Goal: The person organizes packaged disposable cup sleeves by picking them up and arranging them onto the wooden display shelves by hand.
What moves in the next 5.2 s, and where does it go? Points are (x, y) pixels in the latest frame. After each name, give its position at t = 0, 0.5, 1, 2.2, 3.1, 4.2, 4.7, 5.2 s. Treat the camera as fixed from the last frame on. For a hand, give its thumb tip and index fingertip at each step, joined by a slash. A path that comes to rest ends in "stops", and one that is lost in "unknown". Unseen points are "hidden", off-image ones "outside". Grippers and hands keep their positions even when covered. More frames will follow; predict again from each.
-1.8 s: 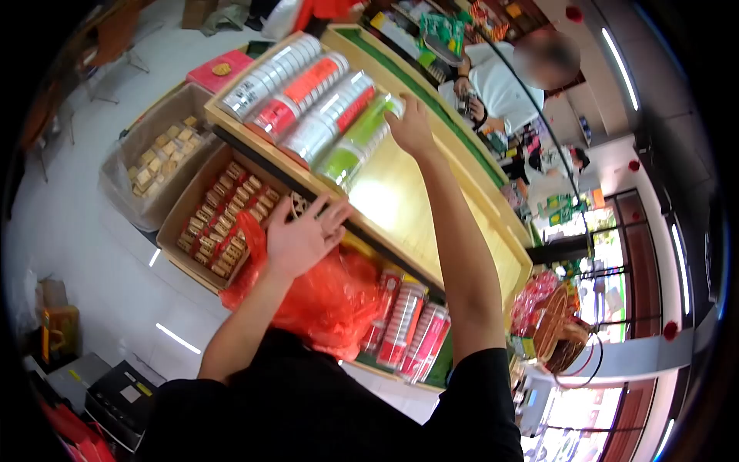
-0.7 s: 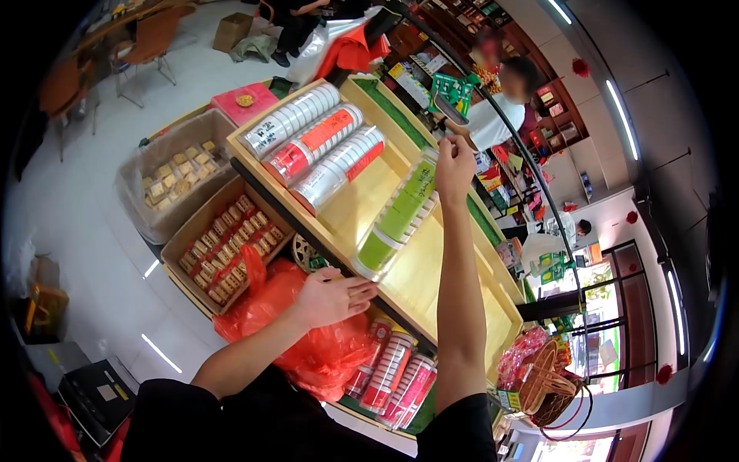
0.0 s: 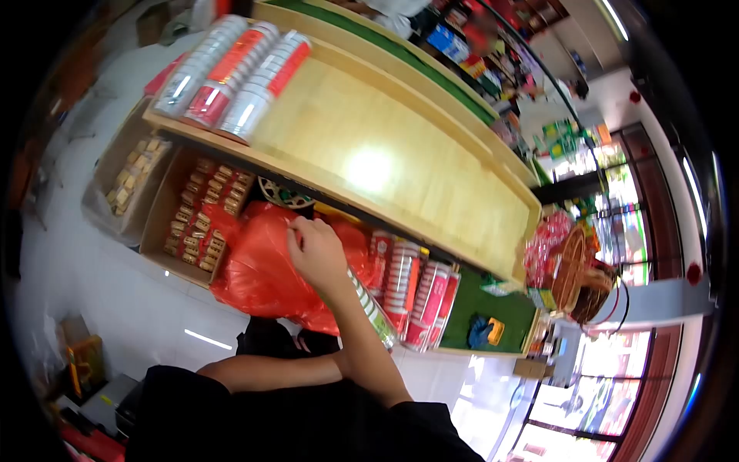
green-label cup sleeve: (361, 298) (381, 321) (399, 347) (439, 348) (448, 316) (445, 311) stops
left hand: (371, 343)/(382, 346) (378, 365)/(386, 375) (364, 379)/(369, 391) (421, 371)/(428, 389) (440, 338)/(451, 356) (437, 344)/(435, 349) (439, 346)/(439, 352) (429, 344)/(437, 355)
right hand: (293, 230)/(297, 231) (371, 252)/(373, 252) (446, 302)/(443, 301) (476, 311)/(476, 305) (462, 276)/(459, 271) stops

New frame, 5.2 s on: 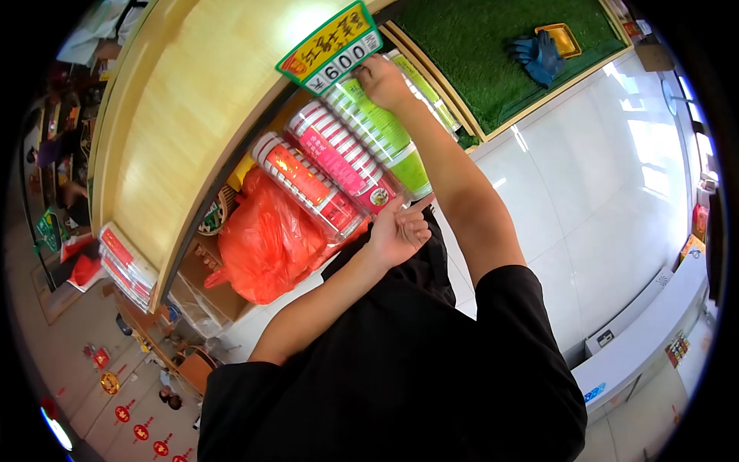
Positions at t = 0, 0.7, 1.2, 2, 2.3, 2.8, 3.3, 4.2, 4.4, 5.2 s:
green-label cup sleeve: (379, 133) (371, 135) (371, 135) (372, 127) (368, 122) (372, 118) (368, 113) stops
left hand: (405, 195)/(432, 197) (312, 229)/(340, 218) (321, 221)/(342, 221) (296, 231)/(309, 227) (199, 309)/(205, 293) (187, 452)/(189, 448) (170, 443)/(173, 436) (145, 232)/(132, 226) (146, 230)/(133, 224) (151, 227)/(141, 220)
right hand: (358, 70)/(350, 65) (402, 88)/(408, 77) (346, 200)/(352, 168) (364, 196)/(399, 157) (358, 194)/(395, 152) (359, 192)/(394, 152) (321, 193)/(310, 178) (191, 118)/(190, 103) (189, 123)/(191, 107) (183, 132)/(187, 128)

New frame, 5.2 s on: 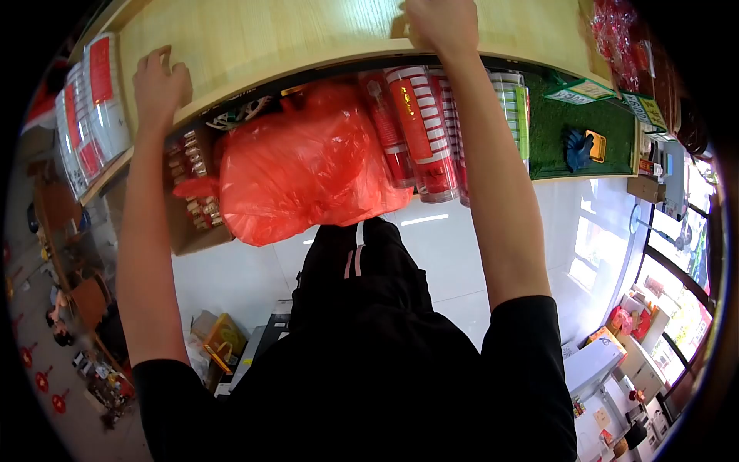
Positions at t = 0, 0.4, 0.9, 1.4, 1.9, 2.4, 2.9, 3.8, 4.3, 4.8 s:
white cup sleeve with red label: (106, 95) (104, 92) (135, 69) (360, 3) (381, 14) (383, 13) outside (398, 122) (392, 157) (381, 139)
left hand: (175, 62)/(166, 46) (106, 73)/(86, 64) (128, 61)/(107, 65) outside outside outside outside (440, 189)/(424, 147) (408, 205)/(393, 170) (398, 176)/(383, 139)
right hand: outside outside outside outside outside outside outside (434, 170)/(445, 128) (418, 205)/(425, 175) (407, 217)/(414, 186)

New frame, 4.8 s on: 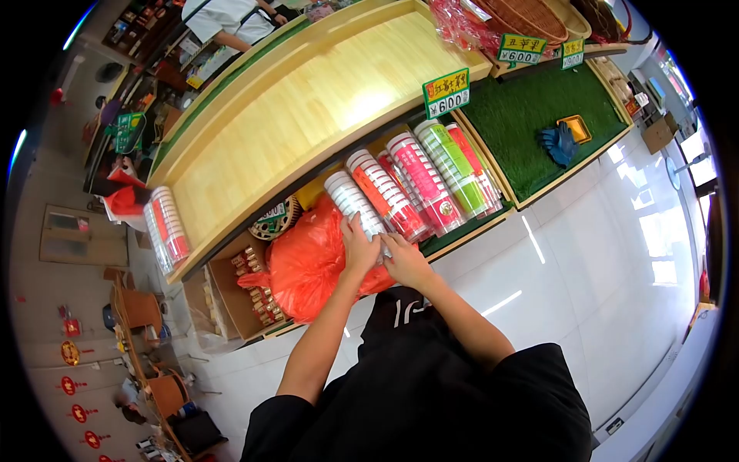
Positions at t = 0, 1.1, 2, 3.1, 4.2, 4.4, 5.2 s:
red cup sleeve with orange label: (170, 224) (170, 224) (170, 224) (170, 224) (168, 224) (169, 220) (194, 192)
left hand: (376, 234)/(355, 212) (249, 178)/(244, 186) (247, 177)/(244, 185) (247, 180)/(246, 188) (175, 257)/(163, 260) (180, 250)/(163, 255) (191, 221)/(191, 226)
right hand: (386, 258)/(382, 234) (356, 258)/(326, 251) (341, 270)/(309, 280) (340, 105)/(337, 104) (232, 199)/(230, 198) (232, 205)/(240, 204) (226, 210)/(228, 204)

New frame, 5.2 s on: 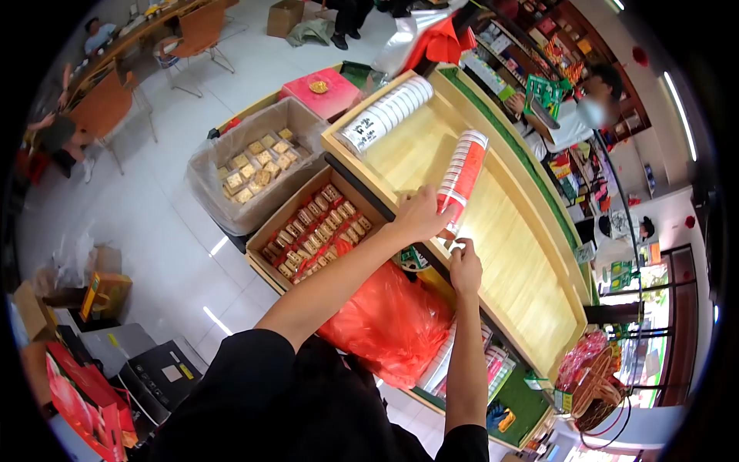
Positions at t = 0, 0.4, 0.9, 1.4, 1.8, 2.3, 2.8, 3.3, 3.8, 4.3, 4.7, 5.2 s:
red cup sleeve with orange label: (461, 182) (467, 194) (467, 196) (467, 195) (467, 195) (468, 196) (469, 196) (482, 202) (487, 283) (438, 369) (462, 380) (478, 381)
left hand: (454, 212)/(431, 193) (464, 201)/(455, 181) (452, 197)/(450, 190) (449, 200)/(447, 198) (448, 200)/(445, 196) (458, 196)/(443, 198) (461, 200)/(445, 196) (473, 218)/(460, 203) (464, 320)/(469, 279) (418, 394)/(423, 362) (441, 402)/(450, 378) (451, 409)/(461, 382)
right hand: (458, 250)/(459, 243) (456, 252)/(474, 233) (459, 253)/(465, 250) (459, 253)/(464, 253) (460, 253)/(464, 254) (461, 253)/(467, 247) (456, 253)/(478, 227) (456, 256)/(485, 235) (444, 344)/(479, 322) (404, 410)/(436, 392) (438, 419)/(456, 403) (462, 416)/(474, 406)

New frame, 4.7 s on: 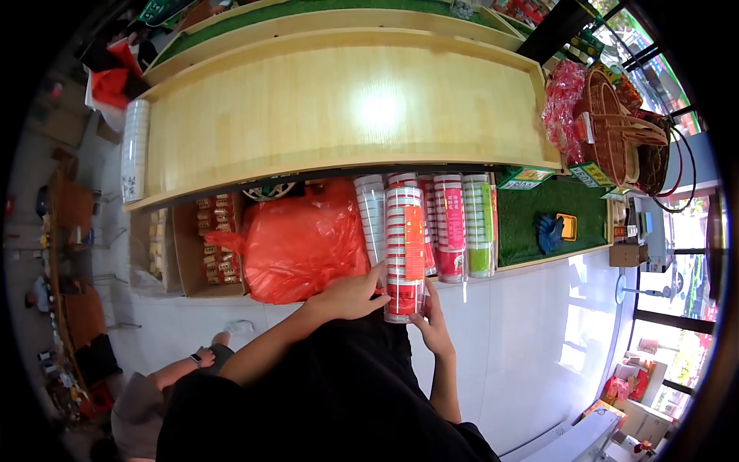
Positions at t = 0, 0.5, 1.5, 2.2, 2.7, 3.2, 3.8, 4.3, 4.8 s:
red cup sleeve with orange label: (404, 252) (437, 235) (440, 235) (443, 221) stops
white cup sleeve with black characters: (135, 150) (135, 150) (135, 150) (133, 150) (142, 140) (197, 118) (278, 100) (290, 91) (354, 205)
left hand: (385, 298)/(381, 262) (421, 292)/(414, 251) (310, 242)/(308, 230) (139, 177)/(123, 173) (142, 168)/(119, 165) (187, 146)/(167, 144) (271, 125)/(245, 122) (292, 114)/(270, 110) (387, 275)/(343, 232)
right hand: (409, 315)/(426, 279) (444, 291)/(461, 264) (445, 254)/(460, 224) (382, 174)/(382, 170) (334, 136)/(334, 138) (322, 136)/(329, 136) (302, 142)/(313, 136) (306, 163)/(329, 129) (399, 297)/(399, 234)

